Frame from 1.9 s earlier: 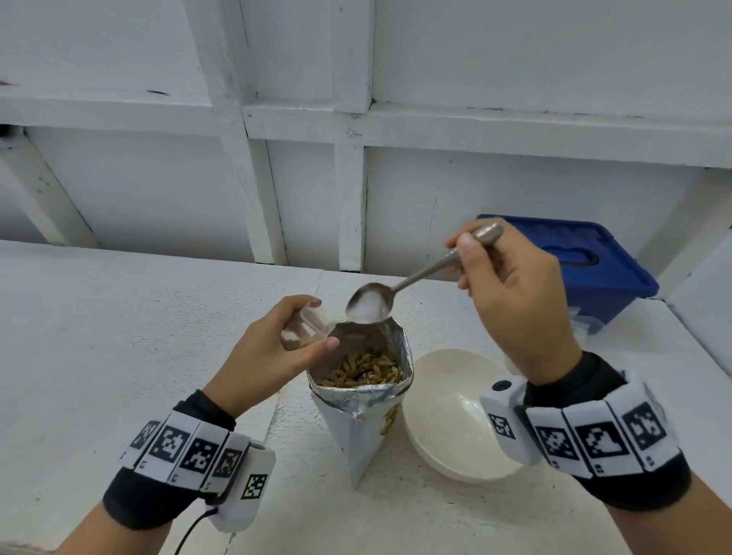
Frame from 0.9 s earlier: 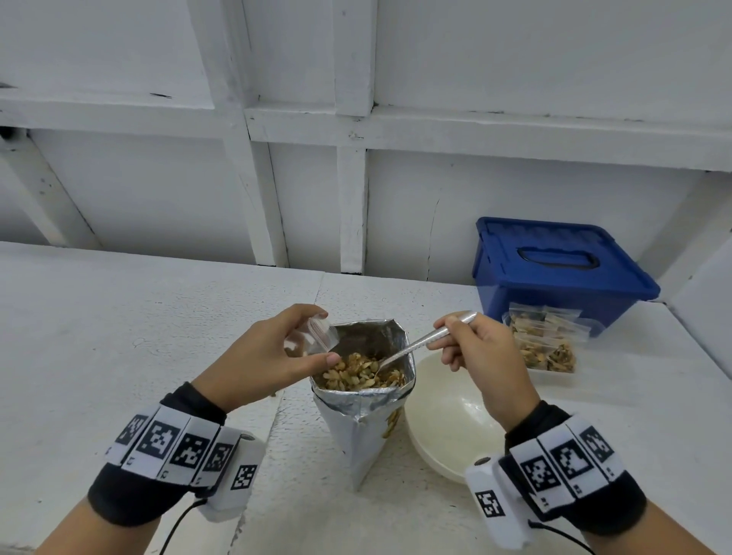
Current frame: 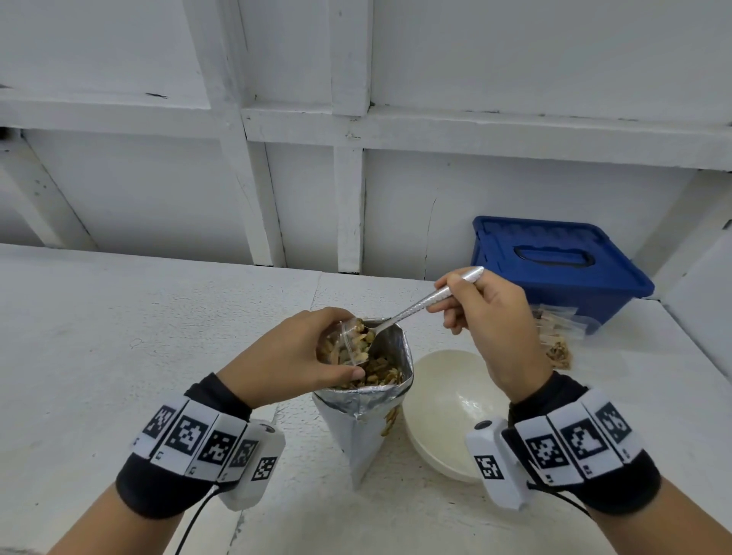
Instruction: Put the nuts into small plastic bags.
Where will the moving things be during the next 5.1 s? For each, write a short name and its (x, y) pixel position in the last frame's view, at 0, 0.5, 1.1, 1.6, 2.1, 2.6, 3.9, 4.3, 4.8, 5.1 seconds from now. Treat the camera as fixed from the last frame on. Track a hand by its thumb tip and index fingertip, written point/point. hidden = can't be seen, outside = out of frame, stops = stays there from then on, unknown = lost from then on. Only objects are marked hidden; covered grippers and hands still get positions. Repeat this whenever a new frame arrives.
metal spoon: (409, 310) (416, 277) (384, 355) (419, 338) (420, 301) (440, 274) (387, 370) stops
small clear zip bag: (341, 344) (305, 335) (314, 342) (314, 342) (344, 337) (303, 327) (432, 307) (629, 310) (587, 323) (587, 326)
left hand: (370, 369)/(362, 312) (348, 341)/(330, 307) (344, 353)/(334, 315) (351, 364)/(337, 312) (369, 359)/(360, 306) (337, 326)/(328, 294) (406, 279)/(410, 272) (286, 327)/(285, 321) (276, 384)/(275, 351) (276, 385)/(275, 354)
right hand: (453, 275)/(436, 285) (459, 239)/(441, 245) (396, 333)/(385, 344) (471, 306)/(455, 312) (467, 263)/(452, 274) (490, 231)/(476, 243) (448, 282)/(442, 284) (661, 297)/(649, 298) (603, 323)/(595, 319) (600, 324)/(619, 309)

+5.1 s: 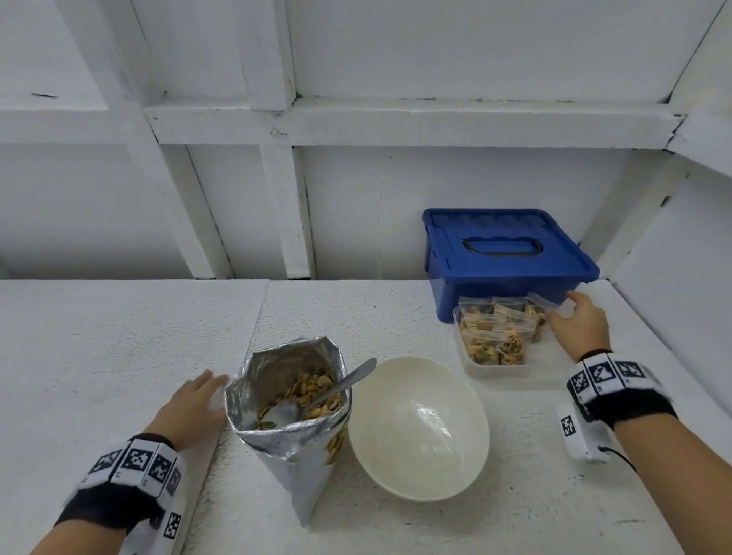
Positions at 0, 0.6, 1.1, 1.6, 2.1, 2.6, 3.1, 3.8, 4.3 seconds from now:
metal spoon: (324, 396) (324, 396) (324, 396) (324, 396) (324, 396) (324, 396) (320, 393) (315, 388) (324, 368)
small clear zip bag: hidden hidden hidden (425, 409) (328, 307) (267, 349) (273, 372) (212, 377) (221, 386)
left hand: (219, 412)/(218, 377) (236, 401)/(222, 379) (235, 401)/(229, 385) (240, 392)/(234, 386) (292, 330)/(285, 267) (309, 376)/(287, 294) (312, 424)/(297, 319) (243, 403)/(232, 335) (252, 412)/(249, 345)
right hand: (550, 313)/(568, 295) (395, 461)/(395, 409) (403, 443)/(401, 395) (424, 391)/(421, 395) (331, 329)/(326, 306) (308, 335)/(289, 329) (299, 362)/(260, 348) (319, 360)/(315, 363) (304, 379)/(297, 376)

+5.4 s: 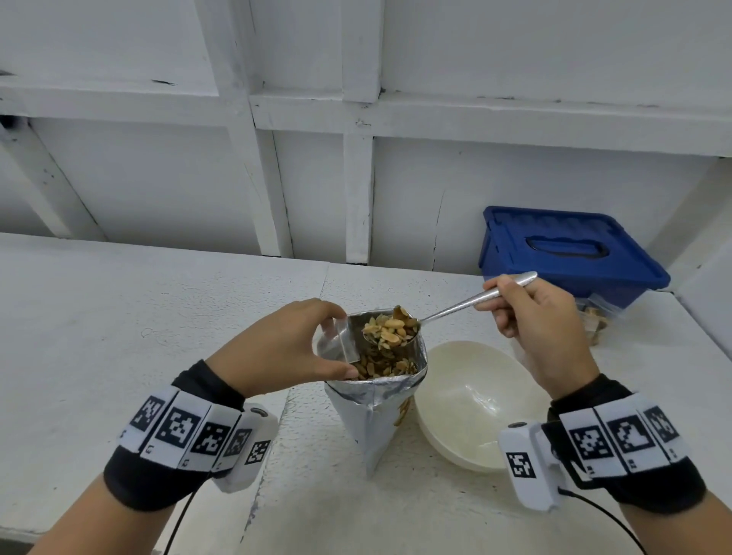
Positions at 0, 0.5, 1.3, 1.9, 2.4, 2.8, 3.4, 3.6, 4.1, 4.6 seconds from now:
metal spoon: (450, 310) (423, 309) (428, 277) (396, 345) (430, 332) (444, 293) (437, 267) (408, 320) (402, 345) (442, 317)
small clear zip bag: (336, 342) (353, 334) (319, 326) (324, 335) (328, 333) (348, 331) (316, 328) (320, 332) (325, 334) (327, 334)
left hand: (364, 369)/(358, 315) (381, 361)/(371, 306) (351, 323)/(338, 291) (357, 336)/(346, 302) (357, 351)/(348, 301) (378, 354)/(369, 298) (355, 326)/(340, 295) (348, 333)/(341, 303) (352, 336)/(346, 304) (361, 348)/(349, 303)
right hand: (502, 278)/(482, 286) (468, 275)/(449, 282) (466, 232)/(447, 241) (404, 323)/(392, 335) (479, 297)/(462, 306) (497, 259)/(479, 267) (484, 229)/(462, 231) (415, 314)/(401, 311) (421, 315)/(407, 325) (493, 282)/(475, 292)

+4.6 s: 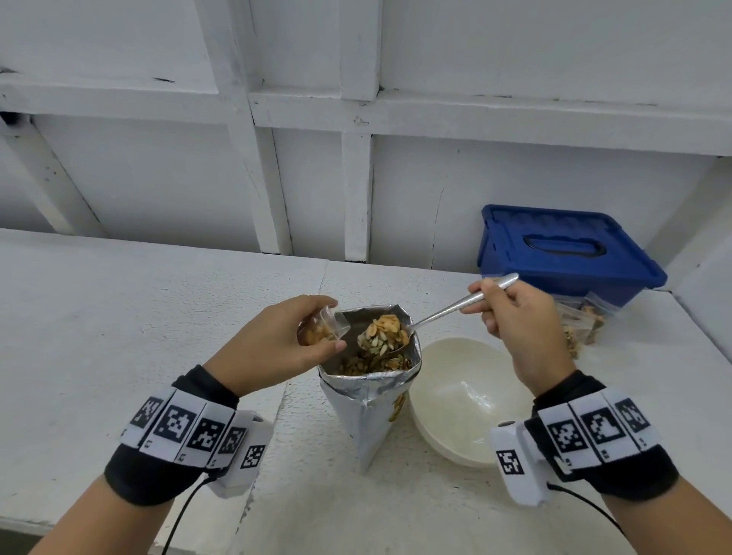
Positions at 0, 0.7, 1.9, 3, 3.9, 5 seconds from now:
metal spoon: (438, 314) (410, 274) hidden (405, 355) stops
small clear zip bag: (321, 328) (343, 319) (370, 273) (591, 271) (599, 325) (598, 325)
left hand: (354, 342)/(344, 298) (378, 339)/(362, 297) (408, 280)/(361, 247) (299, 322)/(298, 318) (290, 368)/(285, 338) (308, 358)/(295, 346)
right hand: (487, 279)/(469, 288) (438, 229)/(426, 238) (364, 306)/(376, 289) (638, 247)/(622, 244) (607, 323)/(618, 312) (478, 369)/(480, 385)

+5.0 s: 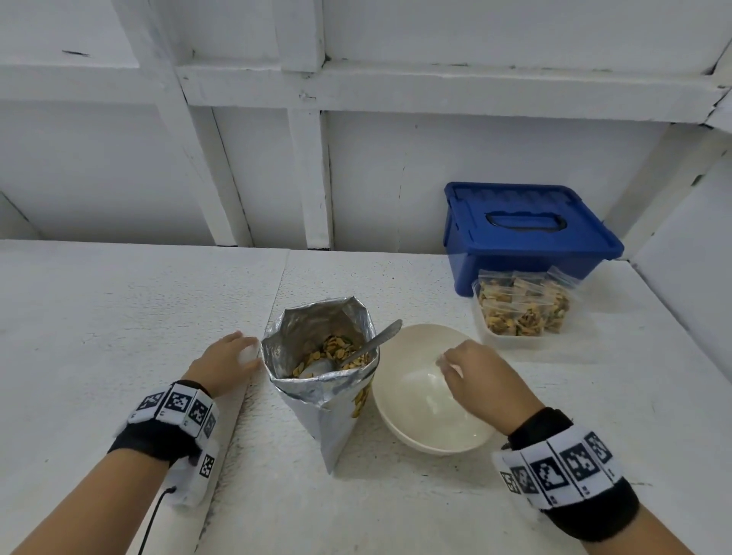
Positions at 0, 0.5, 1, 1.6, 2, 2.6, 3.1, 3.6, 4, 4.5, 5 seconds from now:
metal spoon: (355, 355) (355, 355) (355, 355) (355, 355) (355, 355) (344, 319) (351, 342) (387, 316) (387, 296) (334, 280) (363, 264)
small clear zip bag: (441, 368) (376, 269) (315, 295) (318, 330) (270, 328) (272, 332) (269, 332) (269, 337) (288, 334) (295, 326) (256, 318)
left hand: (270, 355)/(257, 343) (347, 279)/(334, 224) (340, 310)/(324, 243) (352, 364)/(326, 281) (291, 344)/(280, 296) (298, 349)/(286, 305) (291, 352)/(291, 302) (285, 366)/(291, 301) (315, 360)/(312, 302) (331, 349)/(311, 285) (289, 322)/(271, 283)
right hand: (442, 355)/(445, 371) (371, 281)/(381, 280) (362, 288)/(346, 276) (340, 316)/(308, 306) (373, 286)/(360, 270) (347, 315)/(346, 321) (377, 296)/(364, 318) (442, 272)/(423, 289) (439, 252)/(419, 269) (367, 226)/(354, 249) (403, 207)/(385, 219)

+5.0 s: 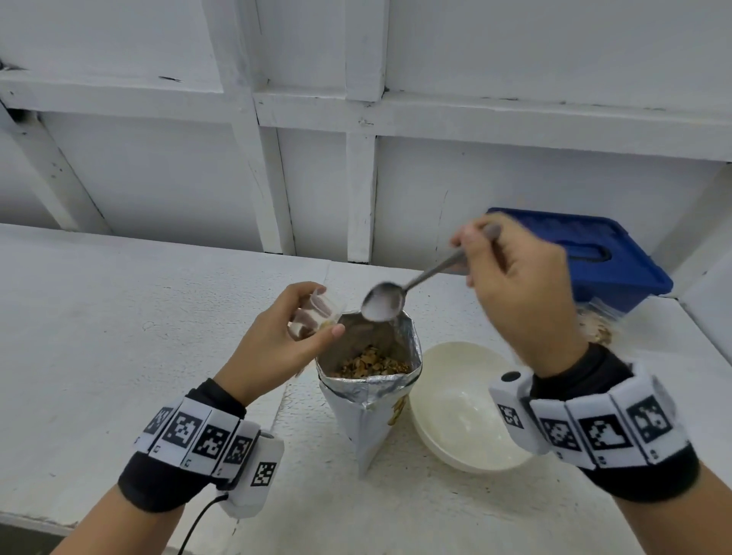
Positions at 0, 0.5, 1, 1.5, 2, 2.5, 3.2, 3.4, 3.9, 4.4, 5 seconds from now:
metal spoon: (427, 275) (390, 333) (411, 343) (445, 309) (407, 294) (417, 286) (391, 343) (401, 343) (443, 312) (418, 294) (445, 255)
small clear zip bag: (313, 318) (325, 326) (326, 323) (334, 337) (347, 328) (305, 323) (322, 327) (322, 328) (319, 333) (342, 328) (306, 324)
left hand: (342, 324)/(328, 288) (350, 334)/(341, 297) (361, 334)/(344, 295) (354, 362)/(354, 309) (367, 353)/(361, 302) (332, 329)/(326, 294) (345, 338)/(343, 300) (349, 337)/(343, 301) (348, 354)/(342, 298) (364, 352)/(358, 300) (334, 325)/(322, 289)
right hand: (467, 227)/(447, 236) (387, 329)/(381, 336) (455, 299)/(437, 318) (504, 269)/(482, 284) (453, 245)/(436, 264) (448, 243)/(432, 250) (403, 312)/(392, 329) (437, 299)/(421, 319) (501, 271)/(480, 286) (471, 245)/(451, 262) (506, 201)/(483, 214)

